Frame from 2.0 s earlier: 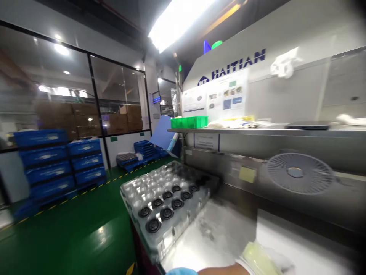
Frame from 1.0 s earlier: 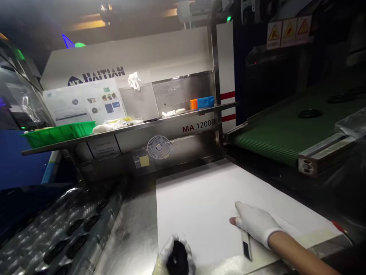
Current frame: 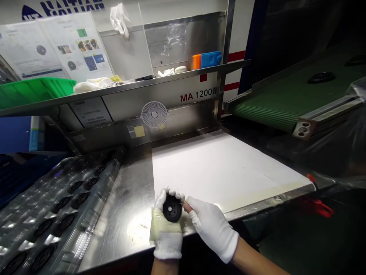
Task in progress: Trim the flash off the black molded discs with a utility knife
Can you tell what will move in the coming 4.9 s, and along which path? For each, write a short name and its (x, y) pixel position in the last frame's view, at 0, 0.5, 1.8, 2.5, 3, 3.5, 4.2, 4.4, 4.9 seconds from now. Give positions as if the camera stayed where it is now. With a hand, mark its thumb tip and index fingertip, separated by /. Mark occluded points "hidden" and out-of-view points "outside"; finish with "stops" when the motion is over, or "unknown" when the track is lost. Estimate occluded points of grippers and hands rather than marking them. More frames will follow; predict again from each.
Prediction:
utility knife: (188, 205) (189, 205) (188, 216) (188, 214) (186, 213) (188, 206) (185, 214) (185, 216) (185, 218)
right hand: (187, 204)/(188, 212) (187, 206)/(189, 217) (186, 214)/(185, 222) (188, 212)/(190, 222) (184, 214)/(186, 222) (188, 209)/(188, 215) (184, 216)/(185, 225) (184, 216)/(183, 222) (183, 219)/(185, 227)

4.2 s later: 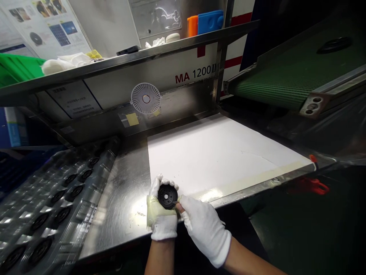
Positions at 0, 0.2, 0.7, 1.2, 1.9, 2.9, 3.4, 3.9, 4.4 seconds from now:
left hand: (166, 184)/(162, 178) (160, 184)/(162, 174) (158, 181)/(159, 181) (162, 182)/(164, 179) (161, 182)/(162, 178) (157, 186)/(159, 176) (157, 186)/(156, 180) (156, 184)/(159, 182) (157, 190)/(158, 183)

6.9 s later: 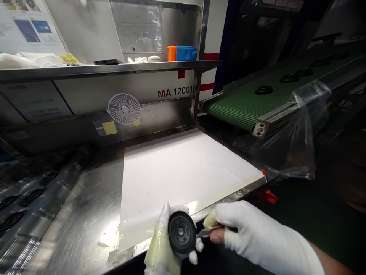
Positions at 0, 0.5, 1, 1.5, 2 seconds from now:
black molded disc: (182, 232) (182, 236) (181, 244) (178, 246) (172, 244)
utility knife: (212, 230) (210, 230) (207, 224) (205, 218) (204, 180)
left hand: (173, 202)/(185, 209) (174, 204)/(188, 215) (168, 207)/(191, 221) (169, 217)/(189, 219) (161, 212)/(185, 223)

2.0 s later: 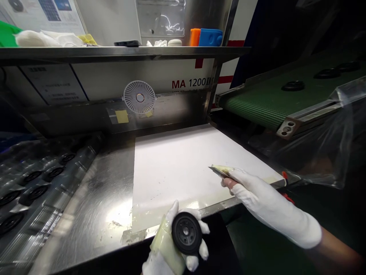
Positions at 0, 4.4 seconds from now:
black molded disc: (186, 233) (99, 203)
black molded disc: (293, 86) (175, 227)
utility knife: (223, 175) (203, 219)
left hand: (176, 201)/(200, 214) (174, 217)/(179, 212)
right hand: (225, 181)/(216, 178) (205, 227)/(196, 210)

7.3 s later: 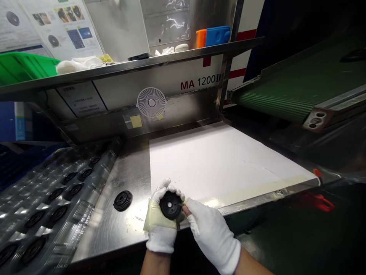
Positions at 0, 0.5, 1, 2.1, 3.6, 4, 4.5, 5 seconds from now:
utility knife: (186, 205) (180, 217) (184, 207) (186, 207) (183, 215) (180, 218) (182, 218) (182, 225)
right hand: (188, 210)/(183, 213) (182, 216)/(183, 225) (188, 210)/(186, 218) (188, 209)/(186, 215) (186, 215)/(187, 225) (183, 219)/(183, 230) (185, 219)/(186, 229) (186, 222)/(189, 237)

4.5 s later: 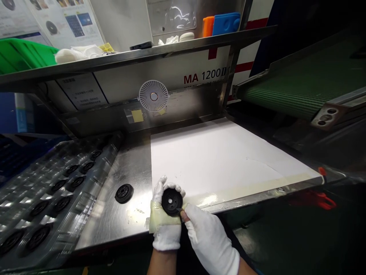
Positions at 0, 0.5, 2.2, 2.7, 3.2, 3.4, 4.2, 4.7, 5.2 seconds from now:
black molded disc: (172, 202) (171, 203) (193, 208) (203, 213) (194, 214) (198, 214) (200, 233) (203, 238) (205, 242)
utility knife: (184, 212) (183, 218) (236, 227) (246, 229) (259, 231) (288, 225) (248, 208) stops
left hand: (165, 185)/(164, 178) (165, 185)/(165, 179) (180, 187)/(188, 181) (189, 197)/(195, 177) (183, 193)/(197, 190) (185, 200)/(199, 190) (187, 204)/(220, 236) (190, 203)/(223, 250) (191, 207)/(228, 253)
right hand: (186, 212)/(187, 222) (187, 215)/(190, 229) (229, 216)/(223, 219) unknown

